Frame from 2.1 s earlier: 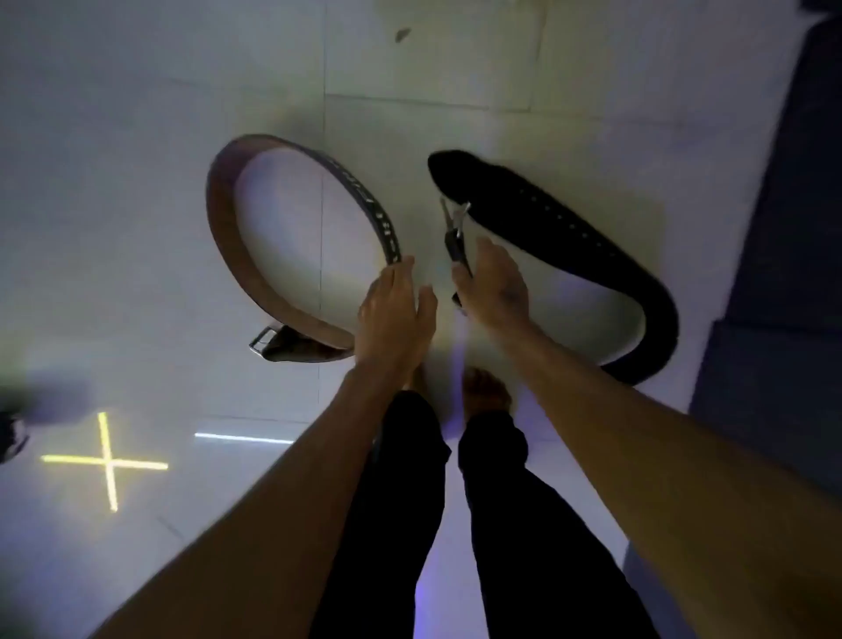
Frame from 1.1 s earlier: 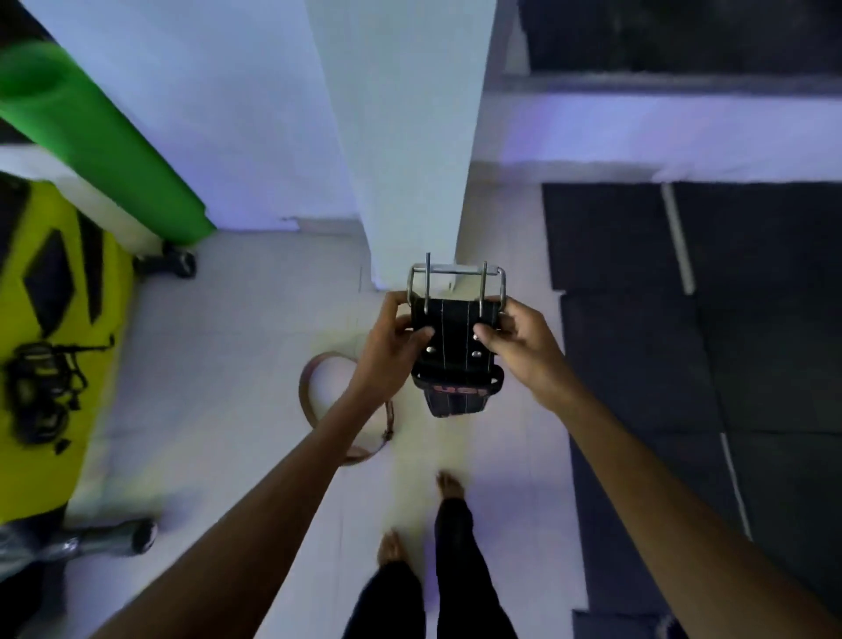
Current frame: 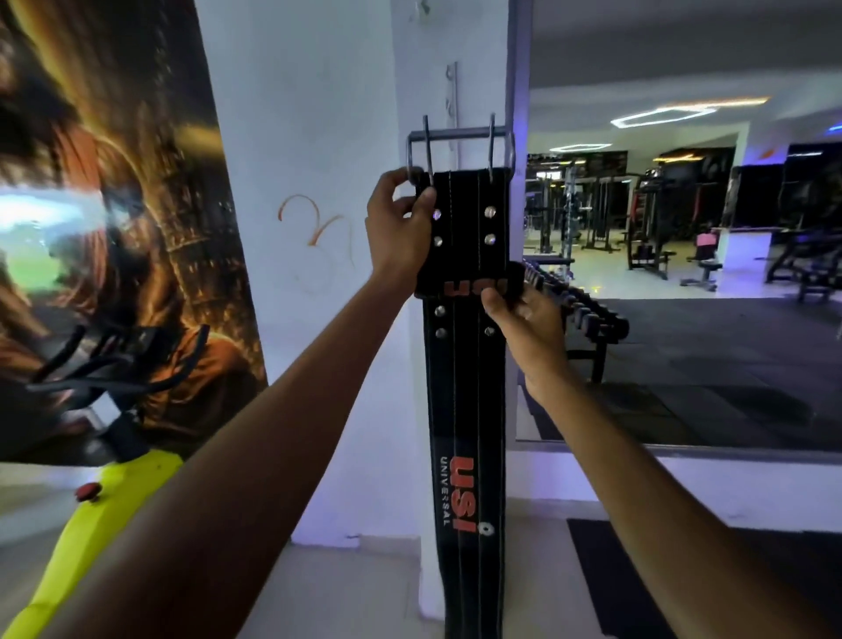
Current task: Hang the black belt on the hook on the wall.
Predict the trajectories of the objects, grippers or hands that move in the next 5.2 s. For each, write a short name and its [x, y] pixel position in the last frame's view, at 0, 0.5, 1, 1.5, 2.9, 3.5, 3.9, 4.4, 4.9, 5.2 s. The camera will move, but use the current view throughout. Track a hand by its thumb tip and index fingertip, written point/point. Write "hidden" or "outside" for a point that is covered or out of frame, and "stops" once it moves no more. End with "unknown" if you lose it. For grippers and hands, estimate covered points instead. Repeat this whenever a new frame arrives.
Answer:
black USI weightlifting belt: [468, 487] [476, 473] [471, 457] [468, 454] [486, 468] [485, 492] [485, 492] [492, 477] [496, 459] [511, 433]
left hand: [427, 197]/[420, 178] [428, 175]/[423, 159] [425, 162]/[420, 147] [428, 167]/[419, 151] [462, 418]/[464, 409] [431, 246]/[425, 229] [444, 199]/[433, 165] [441, 228]/[446, 215] [463, 213]/[463, 191] [469, 216]/[466, 192]
right hand: [483, 290]/[482, 287] [468, 440]/[489, 451] [466, 457]/[476, 454] [485, 143]/[488, 145] [500, 146]/[505, 145] [505, 175]/[522, 165] [499, 188]/[520, 165] [491, 218]/[496, 210] [508, 205]/[521, 197] [510, 208]/[527, 196]

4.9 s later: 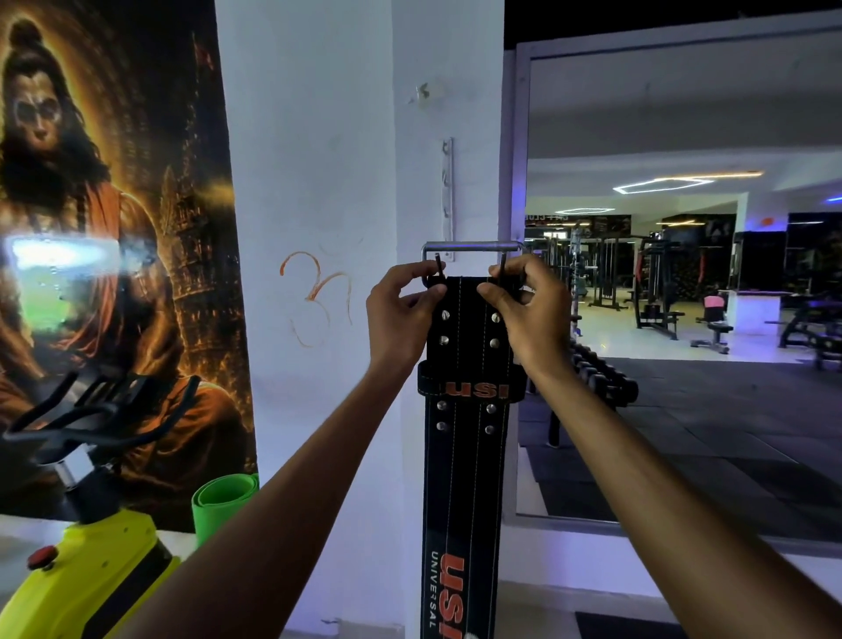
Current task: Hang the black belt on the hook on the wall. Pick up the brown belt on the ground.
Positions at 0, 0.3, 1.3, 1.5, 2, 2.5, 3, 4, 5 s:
black USI weightlifting belt: [460, 573] [513, 487] [426, 342] [432, 342] [439, 336] [435, 339] [434, 339] [369, 390] [369, 390]
left hand: [437, 289]/[437, 267] [447, 289]/[444, 266] [429, 258]/[425, 239] [432, 250]/[427, 232] [434, 264]/[427, 245] [431, 262]/[419, 244] [433, 249]/[431, 261] [386, 449]/[378, 429] outside
right hand: [481, 284]/[495, 276] [487, 284]/[505, 273] [450, 255]/[460, 243] [452, 247]/[466, 230] [453, 260]/[467, 241] [452, 255]/[464, 241] [453, 245]/[465, 248] [437, 453]/[442, 434] outside

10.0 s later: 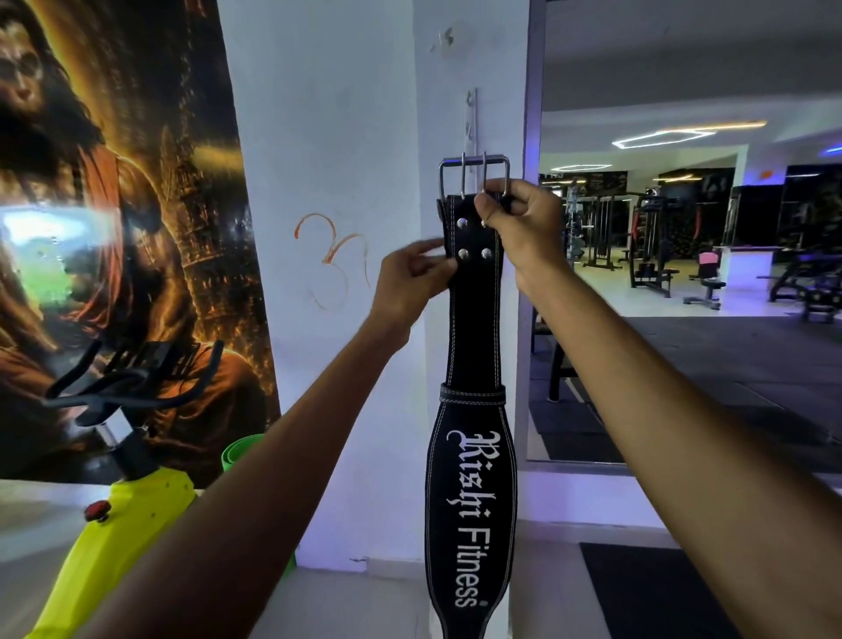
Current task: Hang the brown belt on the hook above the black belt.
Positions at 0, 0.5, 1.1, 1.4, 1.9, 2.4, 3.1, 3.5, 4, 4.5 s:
brown and black Rishi Fitness belt: [471, 511] [484, 501] [480, 502] [487, 516] [491, 525] [522, 517] [495, 394] [462, 333] [467, 309] [473, 294]
left hand: [449, 267]/[445, 249] [473, 435]/[475, 428] [466, 428]/[466, 423] [471, 517]/[473, 502] [445, 322]/[449, 321] [502, 247]/[500, 238] [476, 218]/[476, 208] [465, 179]/[467, 172] [462, 158]/[455, 145] [466, 140]/[457, 131]
right hand: [477, 203]/[483, 191] [487, 191]/[490, 180] [490, 207]/[495, 196] [495, 221]/[498, 212] [501, 237]/[535, 232] [519, 244]/[521, 227] [489, 214]/[488, 205] [479, 177]/[484, 166] [471, 156]/[478, 141] [474, 140]/[482, 126]

